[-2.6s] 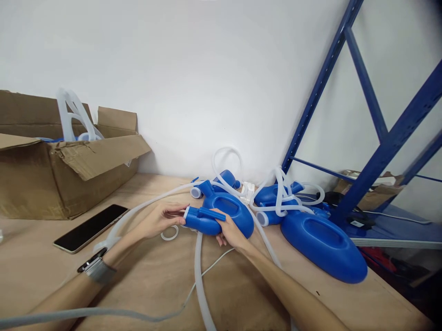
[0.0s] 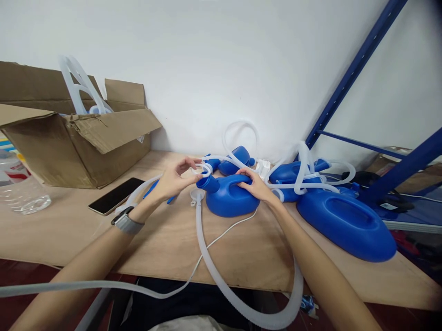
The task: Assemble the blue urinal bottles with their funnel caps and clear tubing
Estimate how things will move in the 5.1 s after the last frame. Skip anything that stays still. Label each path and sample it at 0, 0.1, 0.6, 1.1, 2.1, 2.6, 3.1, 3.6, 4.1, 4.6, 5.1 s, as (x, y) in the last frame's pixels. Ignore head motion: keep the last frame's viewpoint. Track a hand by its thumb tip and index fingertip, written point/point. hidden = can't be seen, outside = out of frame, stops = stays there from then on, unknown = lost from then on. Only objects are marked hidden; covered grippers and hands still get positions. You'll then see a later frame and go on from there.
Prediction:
white plastic ring: (204, 170) (201, 176) (203, 179) (202, 180) (202, 182) (209, 173) stops
translucent round cap with tab: (197, 195) (197, 195) (197, 195) (197, 195) (197, 195) (197, 195) (197, 197) (185, 177) (205, 178) (205, 174) (204, 177)
left hand: (204, 176)/(197, 172) (205, 182)/(198, 181) (209, 188)/(212, 174) (207, 189)/(208, 175) (218, 158)/(226, 168) (198, 200)/(206, 190) (193, 203)/(207, 190) (189, 180)/(192, 176) (201, 173)/(205, 171) (199, 171)/(204, 170) (209, 179)/(210, 163)

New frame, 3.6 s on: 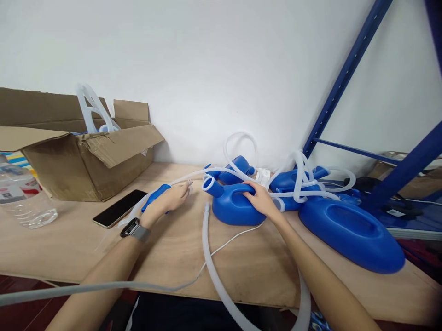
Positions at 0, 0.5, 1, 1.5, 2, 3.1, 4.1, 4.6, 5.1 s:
blue funnel cup with handle: (157, 196) (157, 196) (157, 196) (157, 196) (157, 196) (226, 197) (232, 218) (231, 207) (231, 211)
translucent round cap with tab: (186, 188) (204, 189) (204, 185) (203, 188) (203, 189) (213, 187) (222, 203) (218, 202) (219, 208)
left hand: (190, 190)/(194, 186) (202, 184)/(205, 181) (200, 182)/(205, 181) (210, 189)/(211, 173) (213, 191)/(212, 174) (223, 186)/(209, 171) (234, 217)/(244, 194) (230, 209)/(236, 188) (229, 214)/(233, 200)
right hand: (244, 191)/(239, 184) (243, 191)/(239, 185) (240, 192)/(236, 186) (239, 193)/(234, 187) (238, 193)/(234, 187) (221, 219)/(226, 175) (230, 207)/(219, 197) (232, 198)/(225, 192) (233, 193)/(231, 195)

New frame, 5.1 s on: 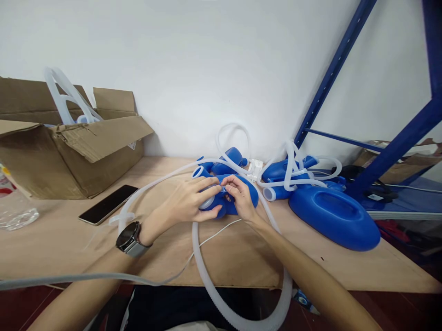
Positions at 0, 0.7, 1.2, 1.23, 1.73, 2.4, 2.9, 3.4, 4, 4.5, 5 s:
blue funnel cup with handle: (220, 202) (218, 203) (209, 193) (203, 188) (167, 185) (175, 188) (178, 189) stops
translucent round cap with tab: (208, 200) (195, 187) (184, 176) (183, 176) (169, 184) (159, 190) (163, 191) stops
left hand: (219, 205)/(223, 192) (222, 205)/(218, 194) (207, 184)/(207, 174) (200, 177)/(199, 167) (168, 172)/(163, 170) (174, 178)/(170, 181) (129, 200)/(127, 187) (142, 191)/(146, 179) (185, 172)/(176, 169) (191, 169)/(190, 156) (197, 173)/(195, 166)
right hand: (224, 184)/(222, 186) (226, 186)/(223, 185) (228, 175)/(220, 169) (225, 178)/(218, 171) (203, 223)/(196, 212) (218, 191)/(218, 175) (217, 191)/(221, 176) (220, 188)/(224, 171) (221, 190)/(221, 176) stops

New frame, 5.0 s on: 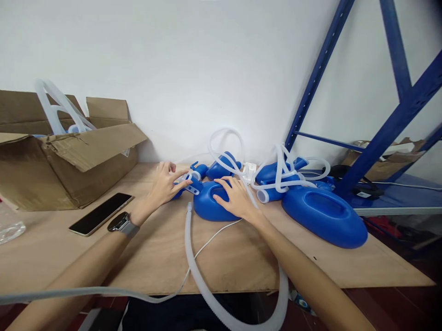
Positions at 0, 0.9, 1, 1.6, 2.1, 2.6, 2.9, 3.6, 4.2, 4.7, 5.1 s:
clear corrugated tube with lid: (268, 225) (265, 220) (266, 221) (263, 219) (261, 217) (259, 217) stops
translucent round cap with tab: (155, 198) (155, 198) (155, 198) (155, 198) (155, 198) (155, 198) (155, 198) (155, 198) (155, 198) (155, 198) (148, 190)
left hand: (190, 179)/(189, 171) (201, 166)/(202, 177) (202, 167)/(202, 178) (197, 168)/(199, 168) (198, 192)/(188, 172) (200, 186)/(189, 169) (203, 182)/(195, 170) (201, 176)/(194, 170) (199, 176)/(193, 170) (196, 184)/(185, 164) (175, 197)/(168, 183)
right hand: (215, 194)/(214, 180) (219, 188)/(213, 181) (219, 188)/(213, 181) (219, 187)/(213, 181) (219, 187)/(214, 181) (219, 187)/(213, 181) (217, 187)/(213, 181) (203, 181)/(215, 183) (202, 181)/(217, 188) (203, 179)/(216, 187) (204, 174)/(214, 181)

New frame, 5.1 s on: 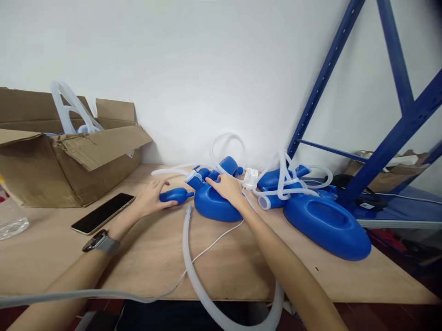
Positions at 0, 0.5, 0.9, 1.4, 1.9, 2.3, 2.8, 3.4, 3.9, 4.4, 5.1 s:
blue funnel cup with handle: (173, 196) (162, 185) (161, 192) (163, 191) (172, 195) (173, 199) (178, 200) (175, 194) (175, 195) (178, 199) (174, 194)
clear corrugated tube with lid: (259, 220) (259, 220) (269, 225) (275, 224) (278, 225) (277, 225) (279, 224) (279, 225) (278, 225) (279, 226) (282, 227)
translucent round cap with tab: (152, 191) (144, 180) (143, 182) (142, 183) (151, 191) (150, 195) (155, 201) (155, 191) (155, 191) (158, 194) (154, 188)
left hand: (176, 200)/(170, 185) (160, 181)/(153, 175) (158, 180)/(156, 177) (158, 180)/(156, 177) (174, 194)/(164, 185) (176, 205)/(163, 186) (181, 213)/(167, 189) (177, 195)/(167, 181) (179, 197)/(168, 184) (180, 199)/(171, 188) (175, 189)/(168, 181)
right hand: (206, 178)/(216, 185) (179, 219)/(189, 212) (192, 222)/(181, 202) (203, 199)/(190, 195) (194, 198)/(196, 197) (196, 203)/(191, 195) (196, 200)/(190, 187) (203, 198)/(205, 195) (204, 192)/(203, 193) (201, 191)/(201, 193) (198, 195)/(197, 186)

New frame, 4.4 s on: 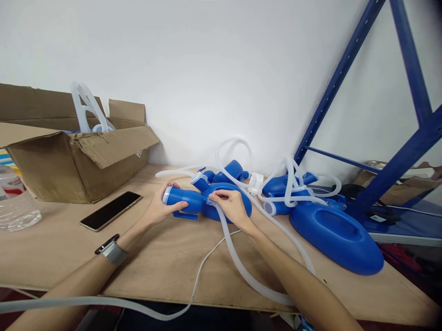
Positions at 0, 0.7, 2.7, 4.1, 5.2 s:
blue funnel cup with handle: (186, 201) (182, 196) (170, 160) (194, 153) (210, 177)
blue urinal bottle: (227, 201) (227, 201) (220, 203) (212, 212) (209, 213)
clear corrugated tube with lid: (289, 234) (290, 236) (263, 198) (247, 196) (245, 196)
left hand: (187, 201)/(178, 189) (182, 191)/(176, 183) (168, 156)/(169, 153) (183, 148)/(180, 149) (184, 190)/(175, 204)
right hand: (208, 194)/(208, 196) (205, 198)/(203, 189) (215, 216)/(211, 184) (217, 222)/(213, 201) (210, 224)/(210, 205)

